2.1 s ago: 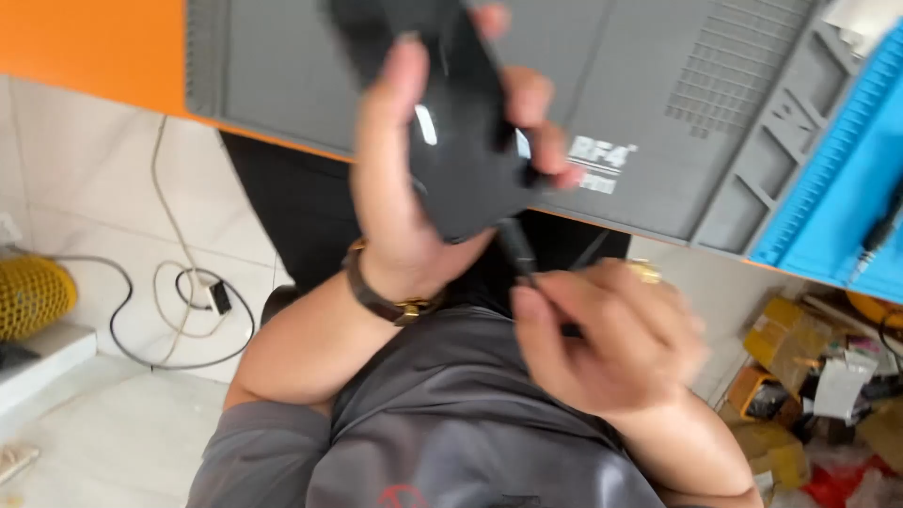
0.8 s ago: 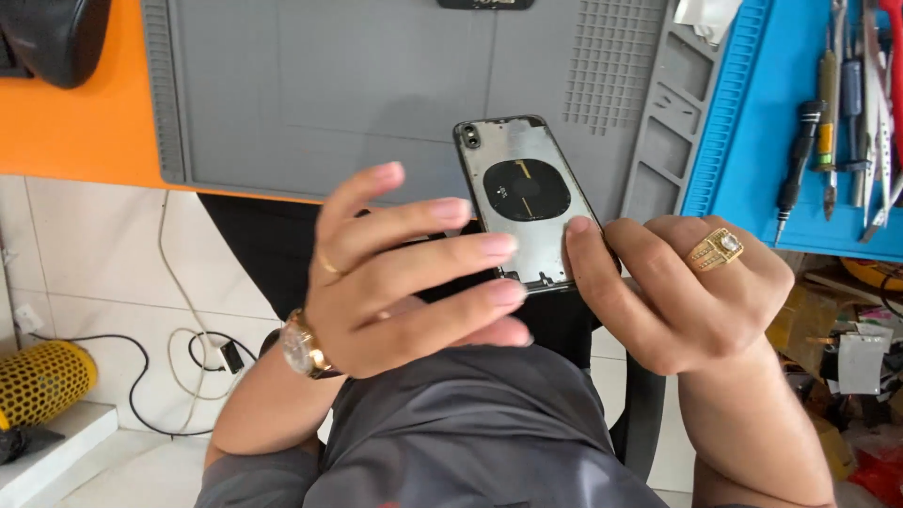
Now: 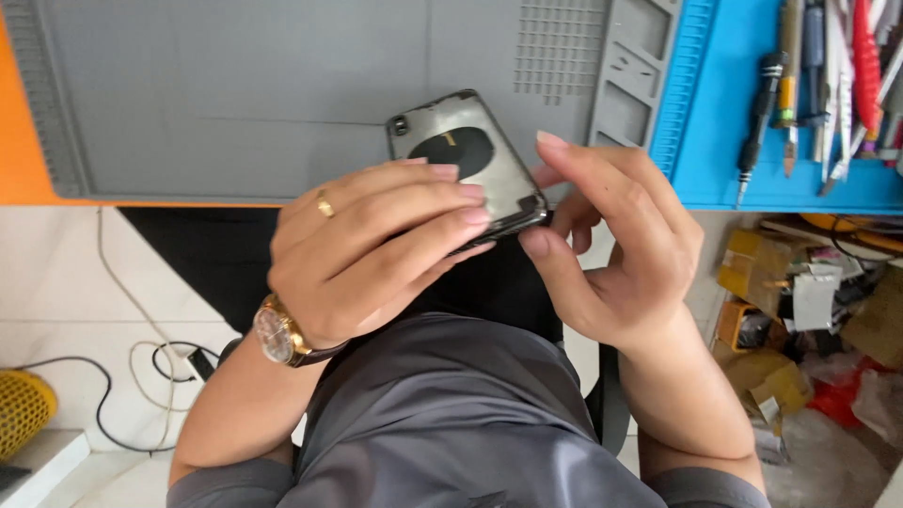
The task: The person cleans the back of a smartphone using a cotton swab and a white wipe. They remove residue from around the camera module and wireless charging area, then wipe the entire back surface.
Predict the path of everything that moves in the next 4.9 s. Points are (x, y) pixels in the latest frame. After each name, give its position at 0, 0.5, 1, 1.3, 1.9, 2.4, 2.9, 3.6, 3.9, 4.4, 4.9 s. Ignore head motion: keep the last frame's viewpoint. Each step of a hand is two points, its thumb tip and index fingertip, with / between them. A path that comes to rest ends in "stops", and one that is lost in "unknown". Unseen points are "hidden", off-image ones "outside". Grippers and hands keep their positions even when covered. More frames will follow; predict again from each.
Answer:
smartphone with exposed metal back: (463, 167) (468, 138) (464, 135) (461, 130) (461, 138) (456, 146) (462, 143) (447, 142) (428, 152) (418, 155) (422, 157)
olive and yellow screwdriver: (789, 68) (792, 67) (853, 65) (779, 131) (753, 202) (811, 157) (761, 93) (728, 94) (738, 249) (708, 250) (688, 240)
black precision screwdriver: (758, 124) (758, 124) (758, 124) (758, 124) (693, 206) (706, 115) stops
left hand: (486, 234)/(478, 212) (446, 180)/(435, 166) (436, 171)/(428, 154) (429, 162)/(424, 149) (439, 179)/(438, 163) (432, 190)/(436, 181) (437, 184)/(432, 172) (445, 180)/(440, 174) (438, 181)/(448, 179) (439, 169)/(441, 187) (443, 170)/(442, 185)
right hand: (538, 216)/(550, 155) (811, 116)/(805, 88) (858, 75)/(859, 68) (817, 159)/(822, 148) (692, 217)/(713, 202) (875, 138)/(825, 87) (760, 80)/(753, 77) (771, 96)/(726, 97) (765, 262)/(682, 231) (698, 246)/(657, 218) (662, 235)/(639, 200)

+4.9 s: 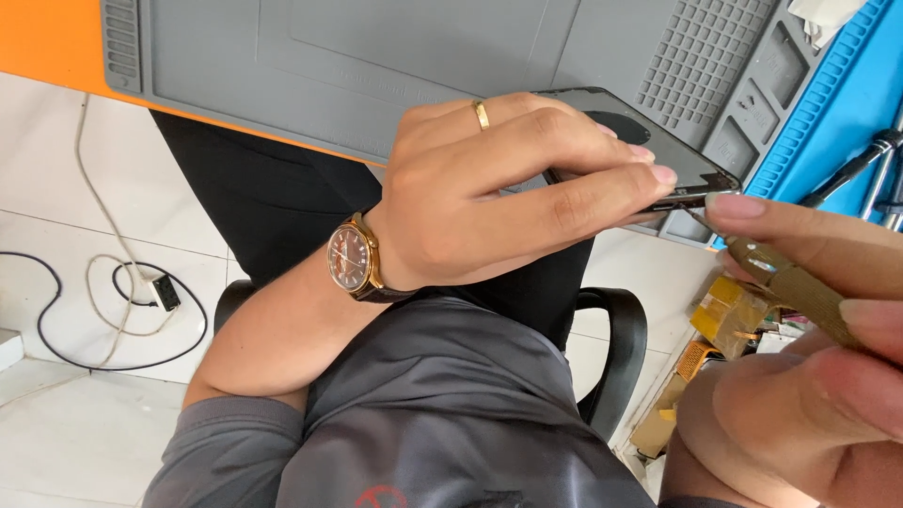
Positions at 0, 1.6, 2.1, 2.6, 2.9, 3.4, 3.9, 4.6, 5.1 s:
smartphone with exposed metal back: (635, 145) (590, 161) (591, 159) (612, 156) (640, 153) (661, 148) (655, 151) stops
olive and yellow screwdriver: (804, 292) hidden hidden hidden (898, 140) (897, 126) (890, 306) (814, 238) (803, 279)
left hand: (652, 167)/(655, 184) (607, 176)/(625, 206) (612, 188)/(625, 208) (619, 176)/(647, 194) (681, 196)/(647, 186) (627, 171)/(641, 160) (617, 183)/(638, 167) (616, 180)/(638, 172) (619, 170)/(644, 173)

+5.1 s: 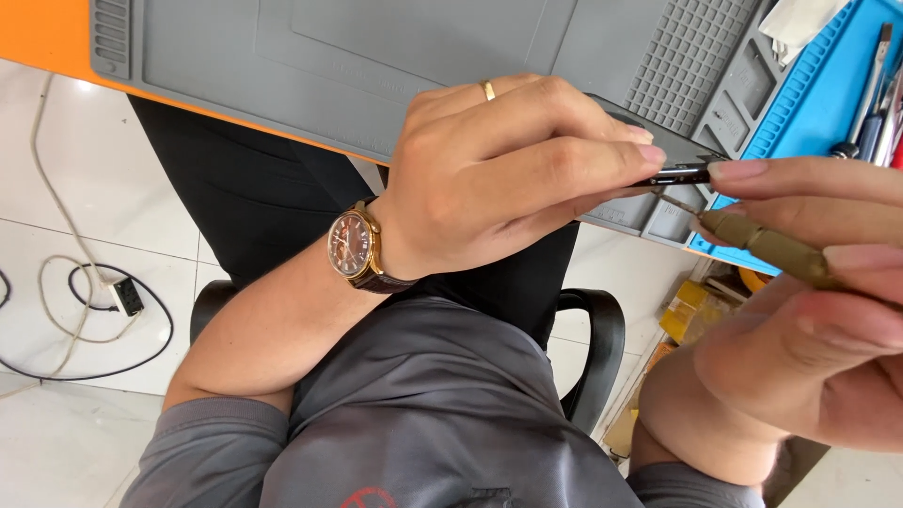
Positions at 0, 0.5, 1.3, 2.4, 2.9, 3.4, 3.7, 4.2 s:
smartphone with exposed metal back: (656, 144) (651, 157) (640, 163) (626, 166) (687, 153) (626, 110) (616, 282) (596, 249)
olive and yellow screwdriver: (787, 254) (792, 251) (804, 239) hidden hidden hidden hidden hidden
left hand: (627, 157)/(648, 160) (613, 156)/(641, 172) (606, 142)/(647, 178) (607, 147)/(638, 189) (644, 152)/(672, 145) (574, 168)/(562, 141) (628, 405)/(627, 390) (528, 248)/(545, 215)
right hand: (902, 320)/(822, 275) (864, 319)/(757, 216) (805, 264)/(812, 241) unknown

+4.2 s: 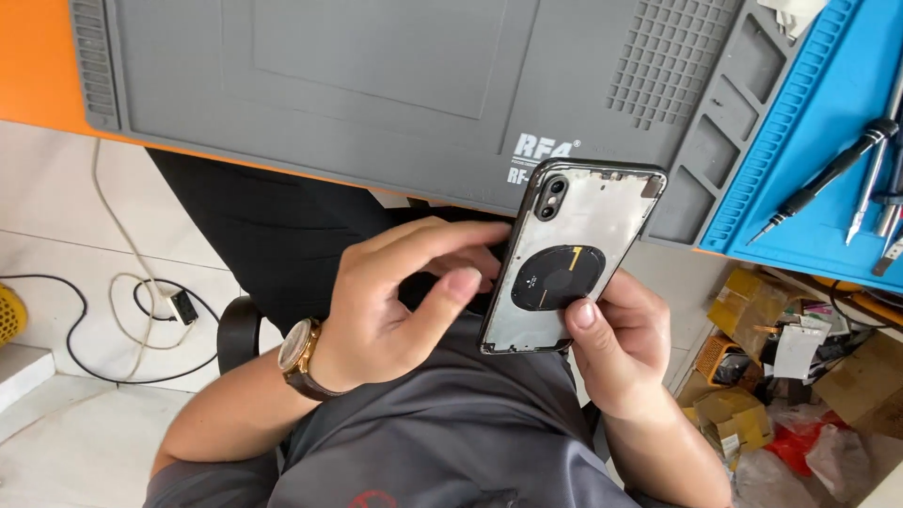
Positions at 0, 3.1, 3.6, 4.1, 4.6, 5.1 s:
smartphone with exposed metal back: (571, 258) (504, 134) (499, 118) (501, 133) (501, 118) (504, 97)
small white wipe: hidden hidden hidden hidden (503, 151) (460, 150)
left hand: (472, 268)/(494, 231) (468, 111)/(446, 135) (484, 132)/(448, 99) (511, 225)/(432, 113) (504, 242)/(403, 158) (490, 229)/(388, 162)

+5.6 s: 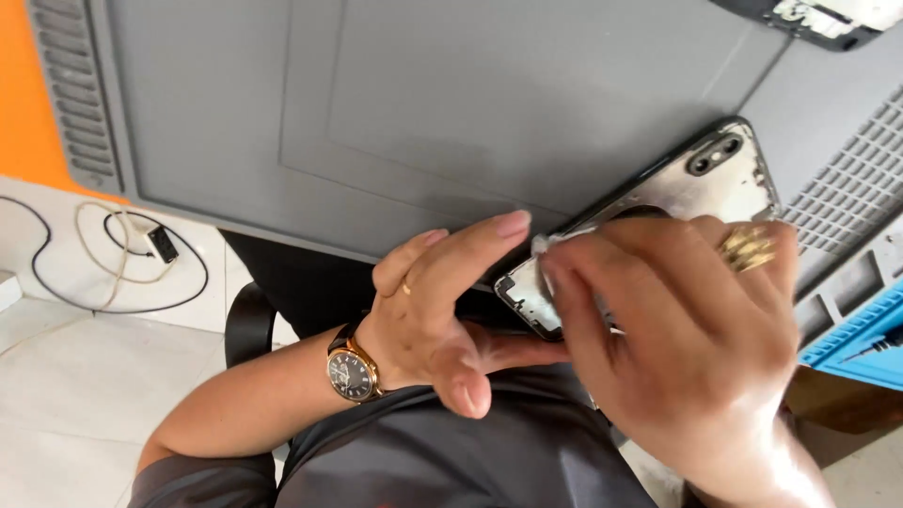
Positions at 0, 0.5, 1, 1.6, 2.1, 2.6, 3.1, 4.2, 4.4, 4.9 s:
smartphone with exposed metal back: (642, 209) (637, 227) (610, 232) (606, 244) (633, 246) (649, 241) (650, 240) (660, 224) (651, 226) (641, 230)
small white wipe: (550, 251) (598, 203) (530, 247) (498, 289) (499, 285) (598, 272) (627, 288) (611, 256) (700, 223) (691, 209)
left hand: (592, 354)/(471, 397) (605, 346)/(448, 385) (580, 353)/(418, 378) (573, 349)/(422, 372) (545, 347)/(469, 311) (543, 370)/(524, 393) (586, 359)/(530, 351) (590, 348)/(547, 322) (602, 343)/(534, 345) (589, 343)/(516, 295)
right hand: (597, 226)/(587, 251) (617, 210)/(596, 228) (564, 253)/(533, 275) (568, 274)/(533, 301) (557, 279)/(519, 294) (609, 295)/(613, 313) (606, 280)/(612, 312) (651, 239)/(648, 262) (715, 212)/(696, 239) (697, 215)/(685, 251)

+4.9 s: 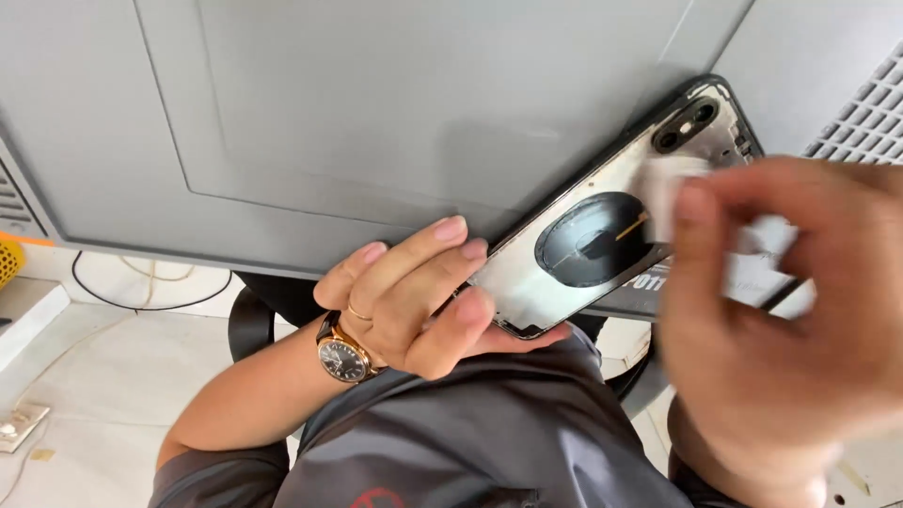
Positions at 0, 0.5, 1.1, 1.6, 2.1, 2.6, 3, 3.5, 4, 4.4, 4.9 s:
smartphone with exposed metal back: (610, 219) (606, 216) (607, 223) (602, 227) (604, 226) (589, 223) (589, 224) (592, 221) (604, 222) stops
small white wipe: (672, 186) (639, 238) (711, 171) (740, 142) (679, 218) (751, 158) (758, 165) (747, 187) (626, 280) (643, 182) (559, 207)
left hand: (565, 343)/(467, 307) (563, 308)/(539, 275) (569, 337)/(542, 273) (564, 326)/(535, 276) (567, 329)/(535, 277) (575, 346)/(535, 275) (571, 346)/(534, 274) (571, 344)/(529, 275) (577, 341)/(536, 276) (569, 346)/(449, 360) (534, 341)/(409, 366)
right hand: (679, 193)/(668, 234) (680, 199)/(678, 234) (714, 159)/(692, 161) (759, 117)/(733, 125) (705, 204)/(723, 212) (804, 154)/(804, 184) (787, 163)/(787, 203) (811, 160)/(794, 192) (692, 266)/(661, 277) (648, 186)/(636, 198) (574, 225)/(578, 234)

